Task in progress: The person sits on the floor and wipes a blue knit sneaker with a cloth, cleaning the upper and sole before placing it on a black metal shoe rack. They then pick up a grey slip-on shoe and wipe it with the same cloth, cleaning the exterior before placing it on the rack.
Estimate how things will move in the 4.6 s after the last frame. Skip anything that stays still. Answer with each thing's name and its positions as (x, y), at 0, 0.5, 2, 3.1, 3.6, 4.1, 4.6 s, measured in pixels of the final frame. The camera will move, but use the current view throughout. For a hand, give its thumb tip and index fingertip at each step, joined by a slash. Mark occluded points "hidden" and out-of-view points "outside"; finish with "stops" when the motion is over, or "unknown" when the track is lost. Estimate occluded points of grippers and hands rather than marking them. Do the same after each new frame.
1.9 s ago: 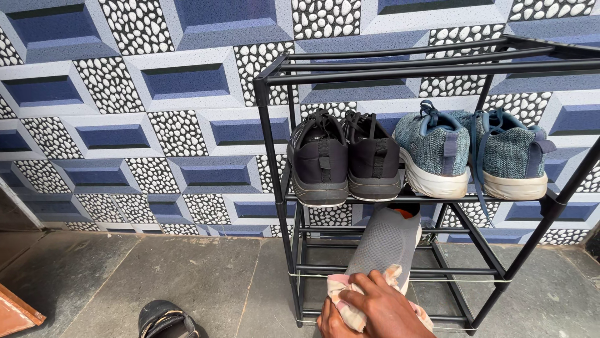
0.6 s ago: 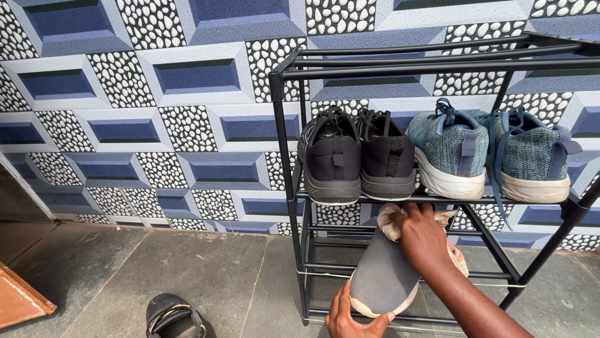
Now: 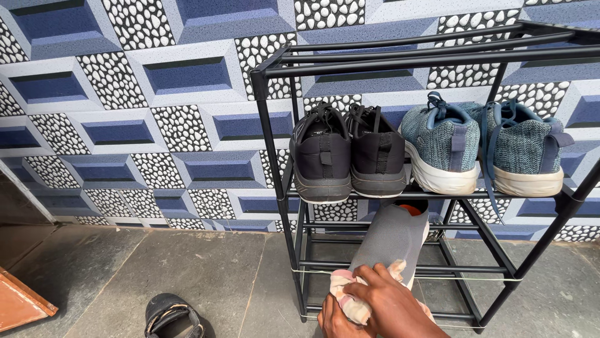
grey slip-on shoe: (389, 246) (382, 253) (386, 257) (381, 260) (372, 266) (371, 268) (391, 251)
pink and cream cloth: (351, 296) (409, 274) (430, 275) (367, 301) (443, 252) (410, 263) (370, 278)
left hand: (377, 305)/(347, 279) (379, 315)/(337, 275) (380, 311)/(335, 273) (322, 306)/(316, 284) (320, 307)/(311, 286) (338, 306)/(322, 280) (338, 304)/(324, 279)
right hand: (365, 319)/(346, 288) (415, 286)/(405, 264) (429, 284)/(427, 265) (370, 318)/(366, 301) (455, 271)/(448, 239) (438, 292)/(412, 252) (396, 301)/(370, 264)

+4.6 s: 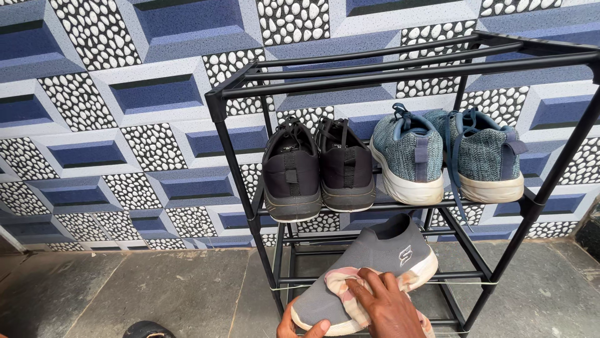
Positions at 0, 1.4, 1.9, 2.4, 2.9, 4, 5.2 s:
grey slip-on shoe: (370, 261) (361, 272) (362, 260) (362, 264) (365, 264) (369, 252) (365, 271)
pink and cream cloth: (349, 291) (411, 265) (348, 299) (345, 313) (331, 316) (336, 285) (321, 332)
left hand: (321, 319)/(306, 293) (313, 311)/(305, 294) (310, 311)/(308, 302) (314, 309)/(312, 297) (309, 309)/(313, 302) (323, 316)/(314, 297) (330, 334)/(310, 291)
right hand: (375, 312)/(348, 277) (419, 278)/(411, 253) (363, 327)/(349, 290) (344, 319)/(352, 297) (347, 329)/(336, 304) (350, 294)/(337, 271) outside/(327, 328)

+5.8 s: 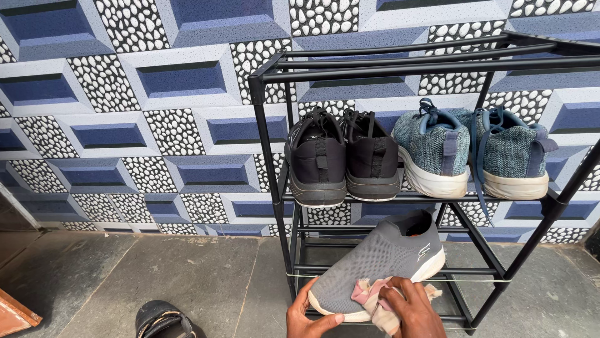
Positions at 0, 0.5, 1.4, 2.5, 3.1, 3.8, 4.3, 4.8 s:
grey slip-on shoe: (378, 263) (369, 266) (366, 270) (350, 275) (365, 250) (362, 271) (372, 270) (374, 222)
pink and cream cloth: (377, 302) (437, 248) (439, 266) (370, 247) (347, 277) (434, 260) (450, 320) (366, 300)
left hand: (337, 314)/(319, 280) (319, 312)/(308, 281) (315, 312)/(305, 283) (318, 312)/(307, 283) (317, 306)/(307, 281) (322, 318)/(304, 281) (326, 292)/(299, 269) (349, 305)/(323, 272)
right hand: (386, 310)/(381, 290) (445, 253)/(442, 233) (443, 241)/(441, 223) (384, 273)/(372, 242) (351, 292)/(353, 276) (437, 264)/(417, 222) (438, 300)/(452, 293) (364, 243)/(376, 252)

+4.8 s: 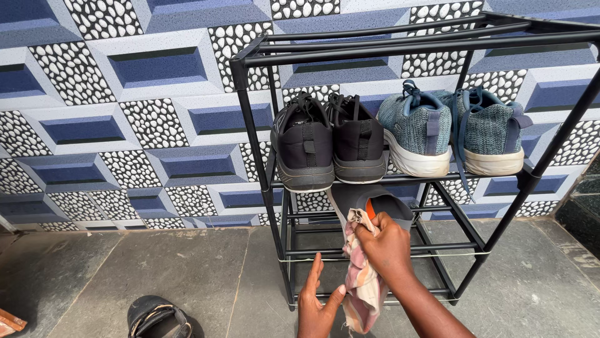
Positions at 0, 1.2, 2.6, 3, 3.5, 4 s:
grey slip-on shoe: (366, 202) (304, 219) (306, 207) stops
pink and cream cloth: (361, 277) (339, 298) (458, 304) (465, 303) (494, 310) (485, 316)
grey slip-on shoe: hidden outside outside outside outside (430, 293)
left hand: (344, 284)/(317, 255) (311, 270)/(295, 256) outside outside outside (394, 315)/(381, 303)
right hand: (356, 224)/(368, 231) (331, 283)/(333, 246) (453, 285)/(460, 270) (462, 282)/(471, 268) (503, 306)/(503, 287) (474, 311)/(468, 293)

